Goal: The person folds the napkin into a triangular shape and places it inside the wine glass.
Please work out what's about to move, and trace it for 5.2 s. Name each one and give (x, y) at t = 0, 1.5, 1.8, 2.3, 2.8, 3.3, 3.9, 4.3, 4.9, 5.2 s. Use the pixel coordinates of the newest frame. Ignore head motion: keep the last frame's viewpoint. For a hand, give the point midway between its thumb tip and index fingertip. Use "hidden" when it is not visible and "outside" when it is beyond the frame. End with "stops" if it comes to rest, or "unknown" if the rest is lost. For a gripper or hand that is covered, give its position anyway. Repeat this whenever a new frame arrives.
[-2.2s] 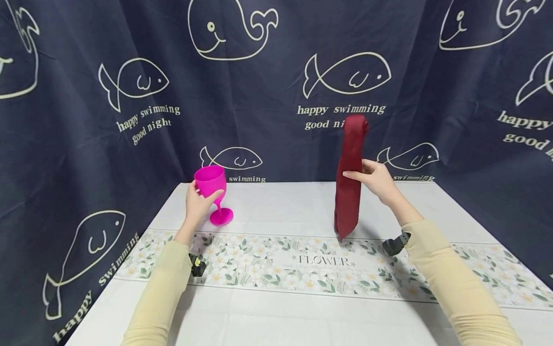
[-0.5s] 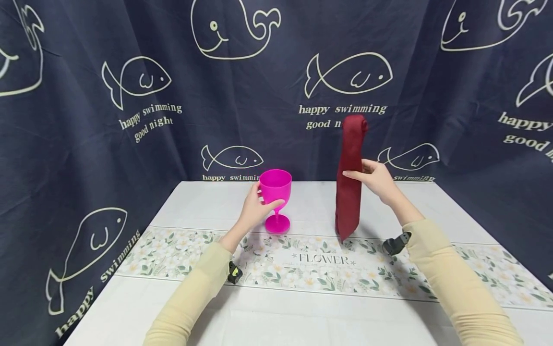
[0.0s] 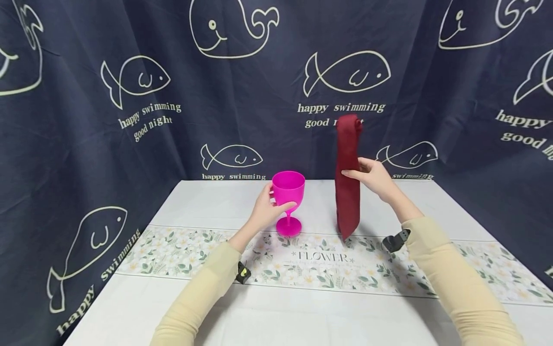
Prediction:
dark red cloth napkin: (347, 177) (340, 165) (336, 161) (333, 157) (330, 157) (328, 161) (325, 171) (322, 175) stops
right hand: (351, 168) (340, 159) (336, 159) (330, 156) (329, 157) (325, 160) (319, 168) (319, 171) (320, 176) (325, 175)

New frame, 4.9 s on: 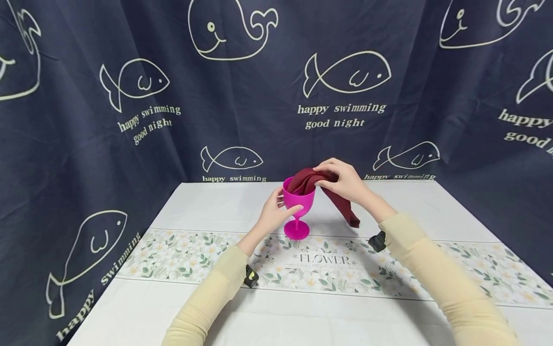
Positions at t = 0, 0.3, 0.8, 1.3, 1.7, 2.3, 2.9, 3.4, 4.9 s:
dark red cloth napkin: (321, 179) (321, 178) (321, 179) (321, 181) (322, 182) (324, 180) (322, 180) (313, 178) (301, 184)
left hand: (300, 195) (295, 186) (298, 171) (314, 169) (316, 171) (313, 171) (310, 164) (303, 160) (285, 162)
right hand: (321, 177) (326, 176) (336, 181) (337, 190) (335, 192) (334, 191) (332, 191) (330, 188) (330, 181)

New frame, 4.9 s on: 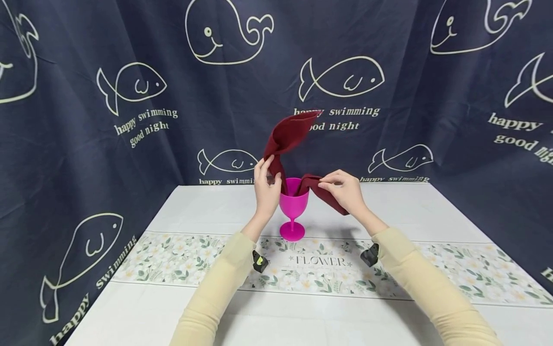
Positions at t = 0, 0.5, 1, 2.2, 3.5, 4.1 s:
left hand: (280, 165) (276, 171) (267, 170) (283, 191) (303, 190) (300, 191)

